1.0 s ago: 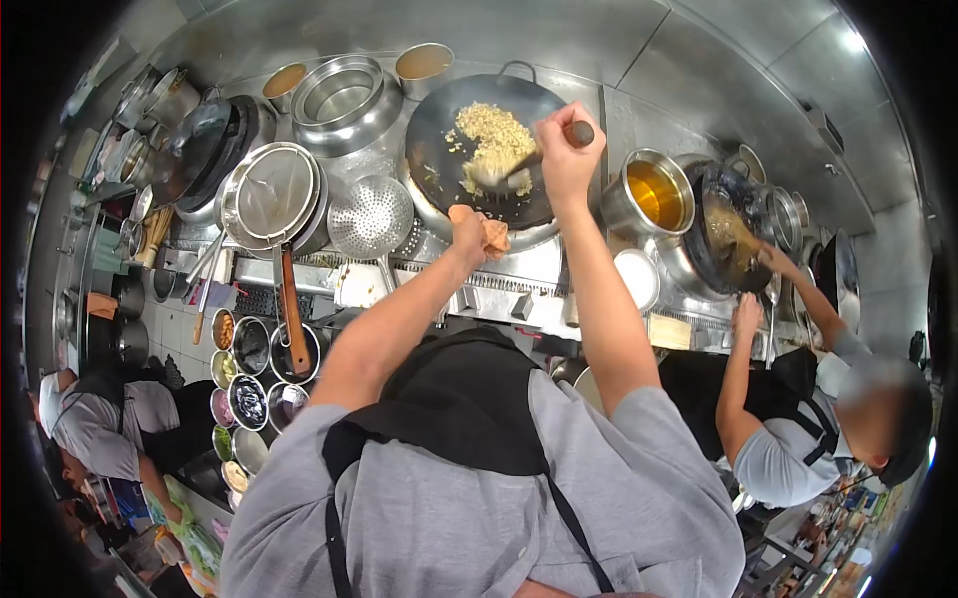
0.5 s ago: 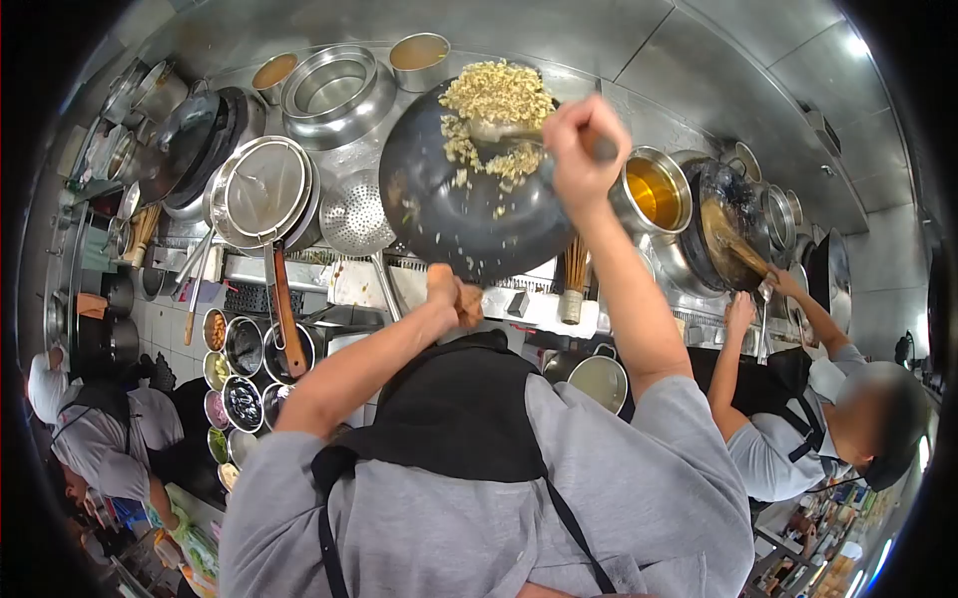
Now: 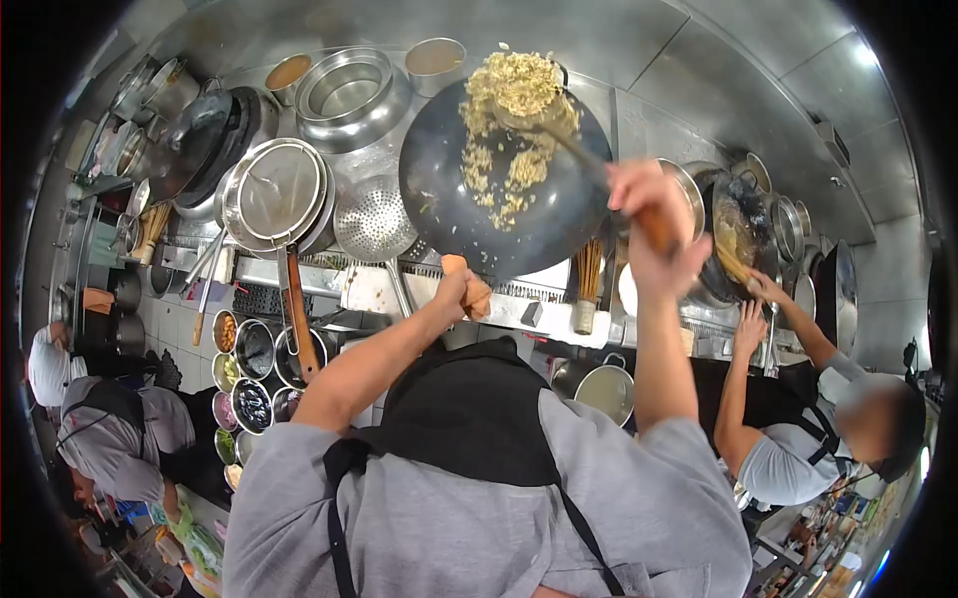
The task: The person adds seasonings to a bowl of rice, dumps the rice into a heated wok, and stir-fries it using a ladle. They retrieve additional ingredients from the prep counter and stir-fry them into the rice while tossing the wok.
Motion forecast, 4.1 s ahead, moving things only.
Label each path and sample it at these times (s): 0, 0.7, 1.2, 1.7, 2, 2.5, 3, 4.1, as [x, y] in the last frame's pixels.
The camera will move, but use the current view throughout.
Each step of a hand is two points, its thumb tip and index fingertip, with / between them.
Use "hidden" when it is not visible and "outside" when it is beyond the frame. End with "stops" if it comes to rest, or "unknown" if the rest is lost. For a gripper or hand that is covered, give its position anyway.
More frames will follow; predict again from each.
large black wok: [506, 179] [512, 156] [512, 156] [512, 156] [512, 156] [512, 157] [504, 179] [449, 296]
long metal ladle: [576, 149] [541, 197] [533, 196] [538, 195] [521, 230] [565, 242] [574, 199] [531, 246]
orange cloth: [469, 289] [478, 282] [516, 269] [459, 295] [468, 268] [496, 238] [470, 288] [451, 415]
fried rice: [513, 127] [509, 165] [509, 165] [509, 165] [509, 165] [517, 150] [518, 136] [438, 294]
left hand: [474, 274]/[477, 275] [465, 244]/[493, 255] [483, 238]/[495, 229] [465, 262]/[477, 273] [454, 225]/[474, 240] [492, 219]/[501, 220] [475, 274]/[478, 275] [451, 400]/[441, 387]
right hand: [700, 242]/[626, 205] [560, 277]/[574, 257] [537, 269]/[550, 260] [554, 272]/[557, 268] [570, 310]/[571, 312] [607, 310]/[612, 295] [609, 309]/[611, 295] [638, 322]/[614, 305]

